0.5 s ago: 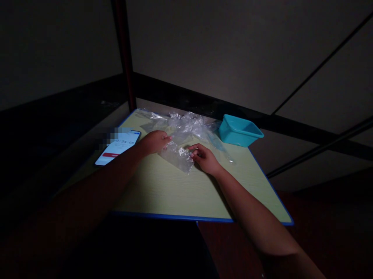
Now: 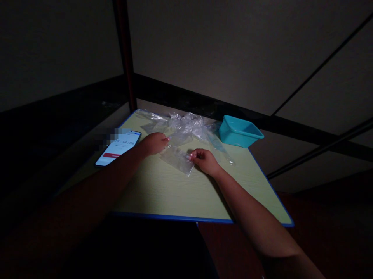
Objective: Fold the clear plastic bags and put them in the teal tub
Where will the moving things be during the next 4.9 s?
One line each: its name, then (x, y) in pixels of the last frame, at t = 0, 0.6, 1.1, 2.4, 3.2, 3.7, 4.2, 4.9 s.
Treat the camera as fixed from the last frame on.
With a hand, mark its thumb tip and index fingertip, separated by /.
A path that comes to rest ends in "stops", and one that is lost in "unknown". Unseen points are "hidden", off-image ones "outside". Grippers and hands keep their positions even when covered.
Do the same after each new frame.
small clear plastic bag: (178, 159) (179, 157) (178, 158) (183, 157) (183, 159) (185, 159) (177, 155) (177, 155)
left hand: (171, 140)/(167, 146) (172, 142)/(166, 149) (169, 150)/(167, 149) (188, 164)/(190, 151) (191, 170)/(190, 149) (190, 169)/(190, 149) (164, 123)/(176, 129) (168, 125)/(177, 131)
right hand: (187, 157)/(190, 159) (190, 153)/(193, 157) (189, 154)/(191, 157) (193, 154)/(191, 148) (193, 160)/(196, 143) (197, 156)/(199, 143) (185, 167)/(183, 149) (188, 164)/(183, 151)

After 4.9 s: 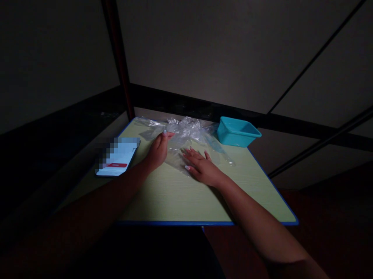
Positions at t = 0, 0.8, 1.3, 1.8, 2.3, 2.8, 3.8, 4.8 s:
small clear plastic bag: (176, 160) (177, 163) (181, 164) (177, 160) (177, 157) (180, 159) (179, 171) (180, 174)
left hand: (165, 131)/(174, 136) (176, 135)/(179, 152) (183, 146)/(180, 161) (175, 137)/(176, 148) (176, 142)/(180, 147) (179, 151)/(182, 146) (180, 159)/(177, 159) (181, 158)/(181, 148)
right hand: (188, 168)/(182, 155) (186, 173)/(184, 167) (183, 176)/(186, 170) (184, 172)/(181, 160) (180, 181)/(175, 163) (180, 184)/(177, 162) (193, 167)/(195, 164) (201, 183)/(204, 189)

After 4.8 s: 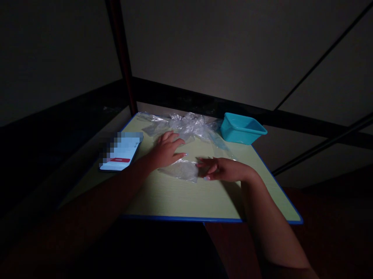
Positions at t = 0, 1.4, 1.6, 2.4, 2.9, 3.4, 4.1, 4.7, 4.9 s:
small clear plastic bag: (182, 170) (184, 169) (183, 170) (190, 151) (192, 157) (201, 173) (201, 175) (200, 179) (199, 179)
right hand: (204, 179)/(207, 185) (206, 183)/(195, 181) (205, 182)/(191, 178) (206, 148)/(201, 151) (203, 149)/(205, 153) (208, 159)/(207, 157) (209, 161)/(206, 158) (203, 184)/(201, 175) (202, 183)/(202, 175)

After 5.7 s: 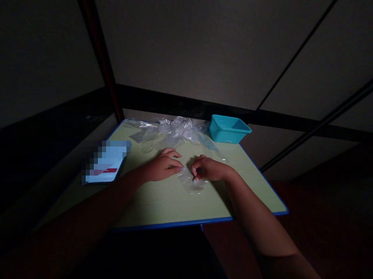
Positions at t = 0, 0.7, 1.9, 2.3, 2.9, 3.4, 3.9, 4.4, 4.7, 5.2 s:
left hand: (181, 169)/(183, 171) (180, 172)/(179, 177) (181, 172)/(178, 177) (181, 172)/(181, 176) (184, 172)/(184, 166) (183, 169)/(182, 172) (182, 167)/(180, 172) (182, 169)/(180, 173) (182, 169)/(182, 169) (183, 178)/(191, 164)
right hand: (195, 181)/(196, 178) (193, 176)/(194, 173) (196, 183)/(196, 182) (193, 178)/(193, 177) (191, 174)/(190, 174) (191, 171)/(189, 171) (195, 152)/(199, 160) (195, 173)/(201, 179) (197, 178)/(196, 177) (197, 176)/(198, 174)

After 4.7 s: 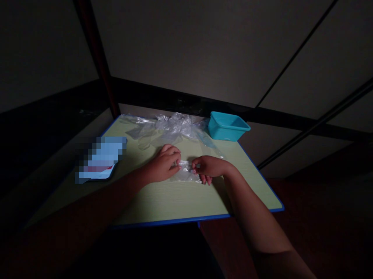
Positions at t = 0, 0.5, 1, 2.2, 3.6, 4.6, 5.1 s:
left hand: (180, 166)/(180, 166) (181, 176)/(189, 161) (178, 172)/(188, 161) (183, 169)/(185, 167) (182, 175)/(187, 172) (183, 175)/(189, 171) (182, 175)/(190, 165)
right hand: (195, 175)/(194, 174) (195, 173)/(196, 172) (199, 168)/(196, 169) (190, 175)/(191, 171) (197, 161)/(202, 163) (193, 163)/(200, 166) (194, 167)/(199, 166)

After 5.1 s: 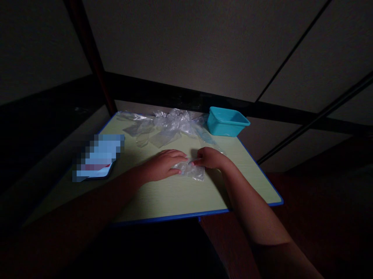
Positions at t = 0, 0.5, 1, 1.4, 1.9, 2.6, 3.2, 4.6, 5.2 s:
small clear plastic bag: (191, 170) (191, 170) (192, 164) (191, 163) stops
left hand: (181, 171)/(189, 162) (181, 172)/(188, 166) (181, 170)/(187, 165) (181, 167)/(184, 164) (177, 160)/(178, 158) (190, 180)/(191, 173) (187, 178)/(193, 170) (180, 164)/(178, 163) (187, 178)/(190, 169)
right hand: (193, 164)/(198, 162) (196, 165)/(201, 167) (194, 152)/(199, 155) (200, 156)/(201, 158) (196, 156)/(202, 157) (196, 156)/(201, 157) (194, 164)/(195, 161) (199, 156)/(202, 159) (195, 154)/(201, 157)

